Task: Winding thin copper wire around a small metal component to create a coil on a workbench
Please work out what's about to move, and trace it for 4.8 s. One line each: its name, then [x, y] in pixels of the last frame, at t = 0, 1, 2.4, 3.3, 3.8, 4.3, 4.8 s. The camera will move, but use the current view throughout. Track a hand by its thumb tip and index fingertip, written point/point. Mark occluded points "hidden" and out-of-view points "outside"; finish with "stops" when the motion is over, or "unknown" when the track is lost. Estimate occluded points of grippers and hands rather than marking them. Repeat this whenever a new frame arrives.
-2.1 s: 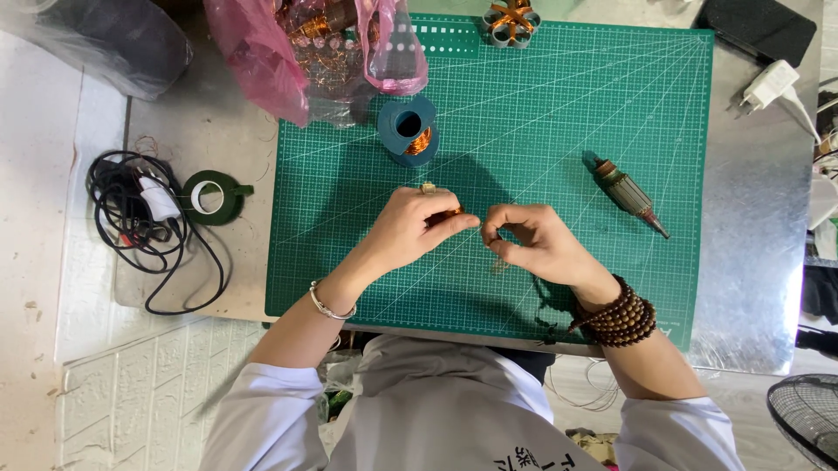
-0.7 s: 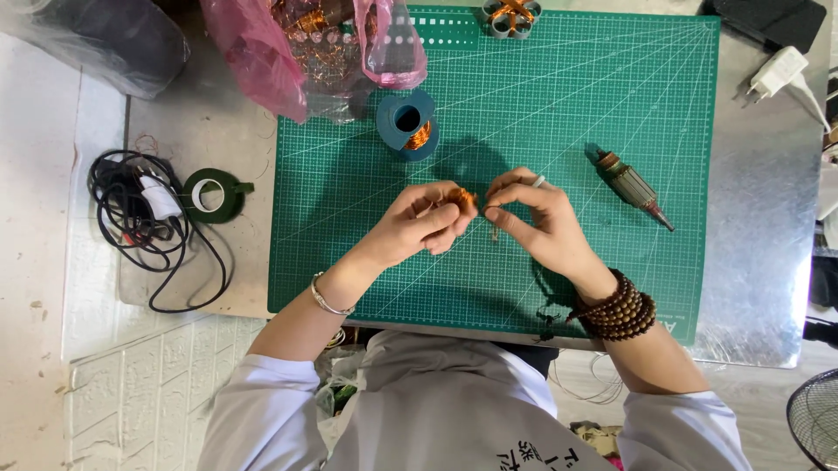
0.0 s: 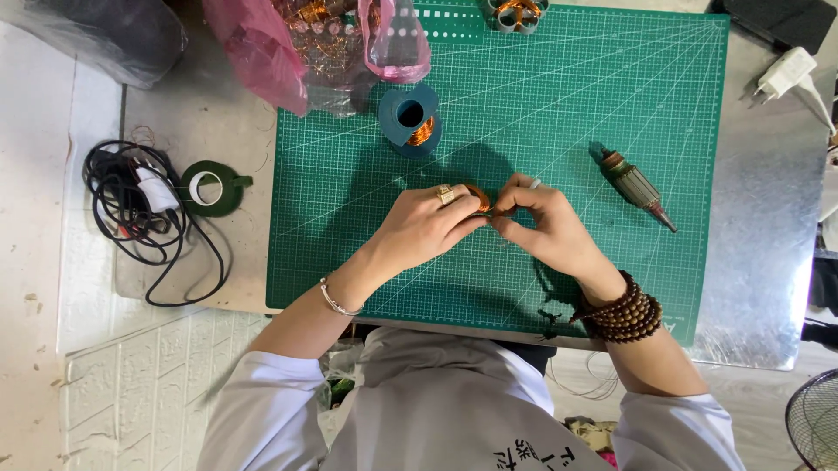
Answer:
copper wire coil: [478, 199] [452, 186] [471, 218] [463, 208] [455, 207] [451, 208] [448, 207]
left hand: [482, 218]/[481, 212] [471, 196]/[454, 202] [483, 226]/[465, 230] [478, 212]/[459, 218] [472, 212]/[455, 220] [471, 216]/[456, 227] [471, 216]/[453, 228]
right hand: [496, 224]/[497, 224] [506, 200]/[489, 193] [495, 215]/[486, 205] [517, 185]/[515, 169] [480, 219]/[469, 214] [485, 217]/[478, 207] [487, 214]/[483, 209]

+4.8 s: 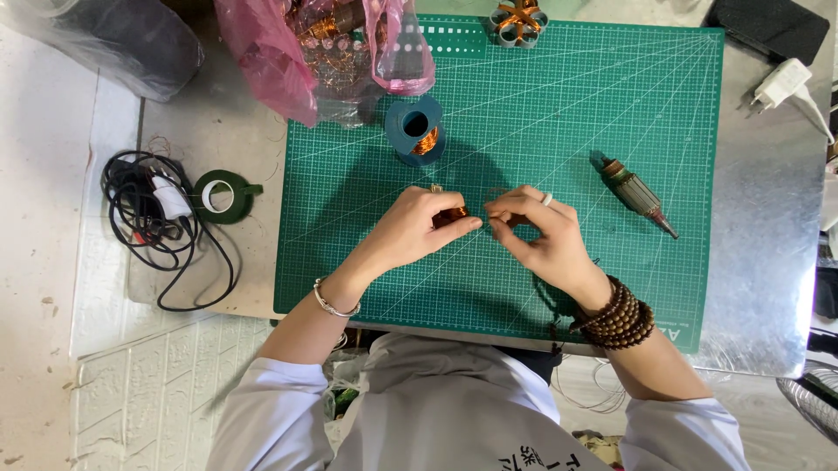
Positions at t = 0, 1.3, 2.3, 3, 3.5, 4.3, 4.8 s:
copper wire coil: [452, 213] [448, 207] [446, 205] [437, 188] [418, 136] [439, 202] [474, 183]
left hand: [474, 222]/[457, 233] [471, 210]/[450, 223] [470, 209]/[447, 223] [449, 194]/[439, 217] [423, 170]/[429, 118] [455, 216]/[442, 223] [468, 212]/[491, 179]
right hand: [490, 220]/[486, 215] [521, 197]/[508, 197] [521, 193]/[513, 191] [532, 186]/[532, 181] [496, 228]/[494, 210] [518, 224]/[517, 195] [494, 247]/[491, 222]

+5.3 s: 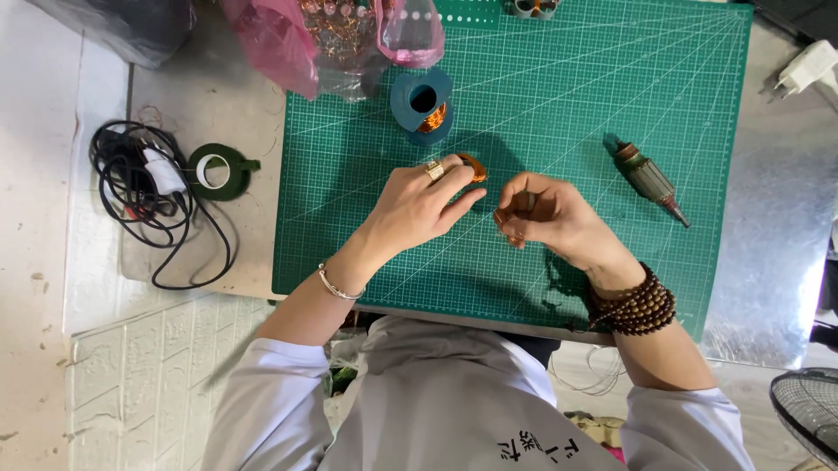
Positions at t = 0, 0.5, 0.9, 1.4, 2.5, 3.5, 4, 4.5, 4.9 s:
copper wire coil: [473, 167] [459, 214] [484, 176] [483, 180] [484, 210] [473, 200] [455, 190] [469, 179] [480, 152]
left hand: [481, 193]/[474, 184] [472, 230]/[460, 248] [477, 205]/[508, 171] [477, 199]/[487, 190] [493, 218]/[491, 236] [487, 212]/[474, 211] [479, 196]/[460, 201] [467, 196]/[488, 199] [478, 183]/[485, 164]
right hand: [505, 232]/[501, 211] [508, 245]/[506, 225] [496, 246]/[496, 226] [498, 237]/[500, 218] [497, 236]/[503, 221] [496, 222]/[498, 204] [502, 220]/[506, 201] stops

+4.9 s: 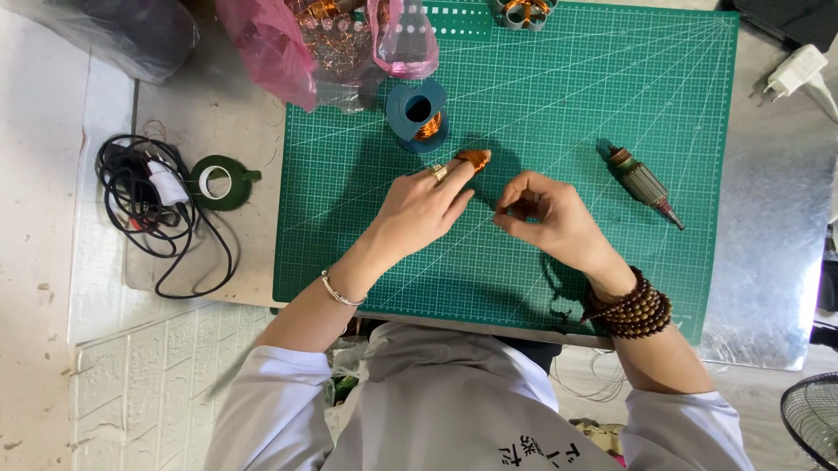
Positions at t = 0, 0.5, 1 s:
copper wire coil: [473, 160] [451, 190] [448, 202]
left hand: [471, 189]/[478, 171] [461, 200]/[448, 202] [466, 212]/[445, 225]
right hand: [498, 223]/[500, 207] [503, 218]/[508, 203] [514, 207]/[521, 192]

